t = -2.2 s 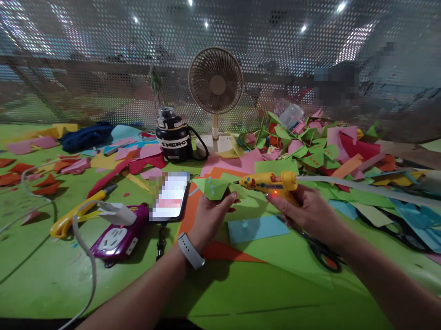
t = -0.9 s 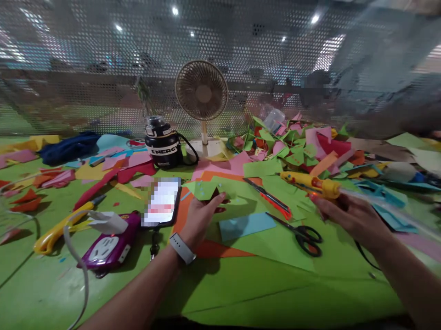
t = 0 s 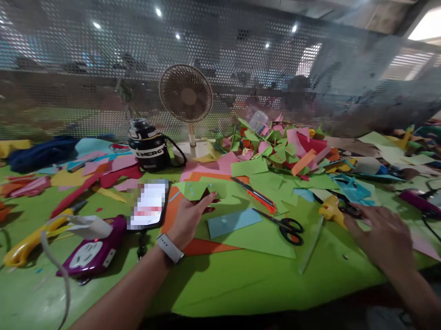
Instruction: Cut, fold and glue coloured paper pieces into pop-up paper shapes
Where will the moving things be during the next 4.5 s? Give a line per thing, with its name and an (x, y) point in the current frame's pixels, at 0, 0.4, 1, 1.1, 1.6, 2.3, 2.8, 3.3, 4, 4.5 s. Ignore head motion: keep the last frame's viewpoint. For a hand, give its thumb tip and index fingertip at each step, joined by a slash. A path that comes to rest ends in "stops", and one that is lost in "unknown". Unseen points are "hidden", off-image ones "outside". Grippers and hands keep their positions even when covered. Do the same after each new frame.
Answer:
folded green paper shape: (198, 190) (211, 191) (215, 198) (215, 198) (215, 198) (215, 198) (217, 198) (220, 198) (219, 200) (218, 201)
left hand: (218, 194)/(214, 194) (227, 204)/(225, 202) (222, 201)/(222, 196) (223, 202)/(222, 197) (222, 201)/(221, 197) (222, 201)/(221, 197) (226, 204)/(225, 199) (229, 207)/(227, 200) (228, 208)/(226, 197) (230, 212)/(227, 204)
right hand: (342, 211)/(341, 205) (231, 190)/(227, 191) (229, 196)/(226, 197) (229, 196)/(226, 198) (228, 196)/(225, 197) (228, 197)/(225, 199) (227, 195)/(230, 200) (231, 185)/(232, 202) (242, 173)/(237, 186) (226, 193)/(223, 200)

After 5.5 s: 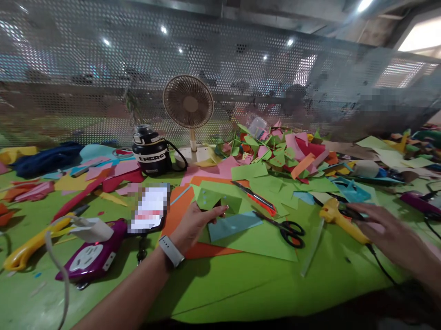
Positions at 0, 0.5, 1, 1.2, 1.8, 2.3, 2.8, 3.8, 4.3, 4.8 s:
yellow hot glue gun: (332, 212) (336, 215) (323, 189) (266, 177) (252, 193) (251, 195) (250, 194) (250, 195) (250, 195) (282, 205)
folded green paper shape: (217, 200) (213, 198) (211, 196) (208, 193) stops
left hand: (228, 209)/(223, 210) (227, 210)/(220, 207) (226, 207)/(220, 205) (225, 205)/(218, 204) (223, 202)/(216, 204) (223, 202)/(217, 200) (223, 202)/(217, 201) stops
right hand: (351, 219)/(343, 210) (350, 233)/(352, 221) (308, 202)/(309, 203) (262, 200)/(259, 193) (244, 209)/(242, 207) (244, 210)/(238, 200) stops

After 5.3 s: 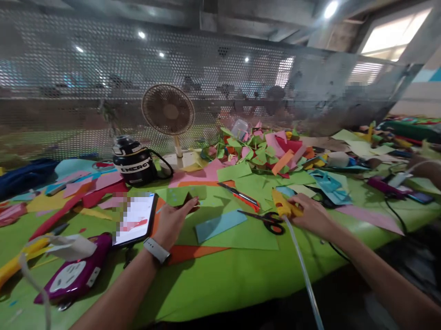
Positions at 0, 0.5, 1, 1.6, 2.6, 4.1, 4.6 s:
yellow hot glue gun: (284, 204) (311, 199) (307, 200) (302, 201) stops
folded green paper shape: (185, 194) (177, 195) (173, 194) (173, 196) (173, 196) (190, 198) (190, 198)
left hand: (201, 200)/(197, 199) (196, 200)/(192, 199) (191, 198)/(186, 198) (191, 196)/(188, 200) (191, 195)/(190, 197) (207, 205)/(205, 201) (206, 203)/(207, 199)
right hand: (285, 213)/(285, 205) (307, 207)/(309, 201) (278, 204)/(275, 193) (205, 221)/(212, 203) (210, 213)/(211, 199) (207, 206)/(202, 195) (204, 214)/(201, 196)

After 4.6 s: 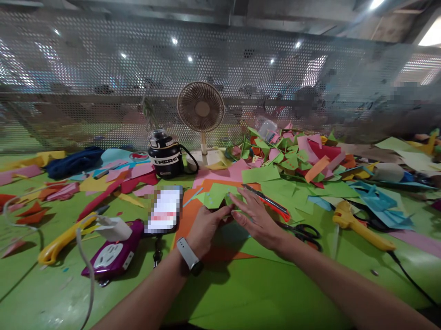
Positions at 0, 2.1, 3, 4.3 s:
folded green paper shape: (219, 197) (226, 204) (229, 206) (221, 196)
right hand: (233, 216)/(228, 197) (254, 190)/(247, 188) (251, 192)/(249, 197) (393, 170)/(389, 166)

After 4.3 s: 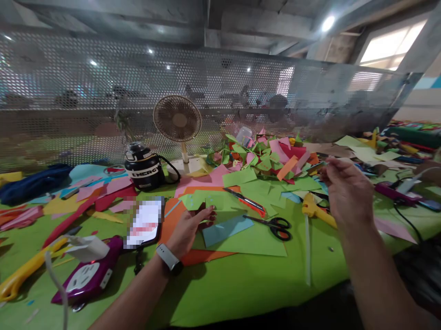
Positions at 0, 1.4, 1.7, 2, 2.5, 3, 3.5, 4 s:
yellow hot glue gun: (311, 207) (318, 205) (320, 206) (330, 194) (245, 192) (243, 197) stops
right hand: (328, 164)/(327, 161) (328, 218)/(321, 203) (326, 216)/(323, 204) (310, 201)/(312, 196) (237, 201)/(238, 206) (232, 209)/(232, 206) stops

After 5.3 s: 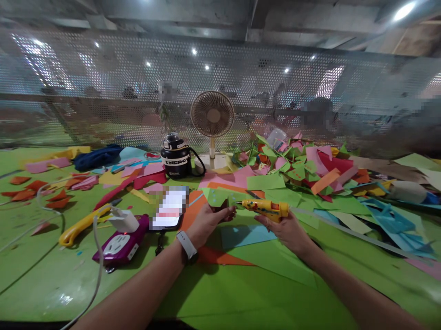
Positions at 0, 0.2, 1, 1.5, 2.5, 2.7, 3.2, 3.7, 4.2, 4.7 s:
yellow hot glue gun: (269, 208) (269, 208) (272, 207) (327, 221) (353, 233) stops
folded green paper shape: (222, 197) (222, 197) (222, 196) (220, 195) (204, 188) (202, 188) (206, 190) (213, 193) (201, 187) (201, 188)
left hand: (237, 209)/(230, 210) (238, 209)/(231, 209) (238, 210)/(233, 210) (234, 206)/(229, 205) (219, 194)/(217, 195) (217, 193)/(215, 194) (219, 194)/(218, 196) (223, 197)/(221, 199) (216, 192)/(215, 193) (217, 192)/(216, 194)
right hand: (255, 217)/(254, 214) (256, 217)/(253, 212) (267, 209)/(273, 213) (322, 232)/(325, 219) (258, 224)/(257, 208) (235, 211)/(237, 196) (231, 206)/(230, 193) (259, 189)/(240, 186) (231, 207)/(232, 192) (229, 193)/(231, 187)

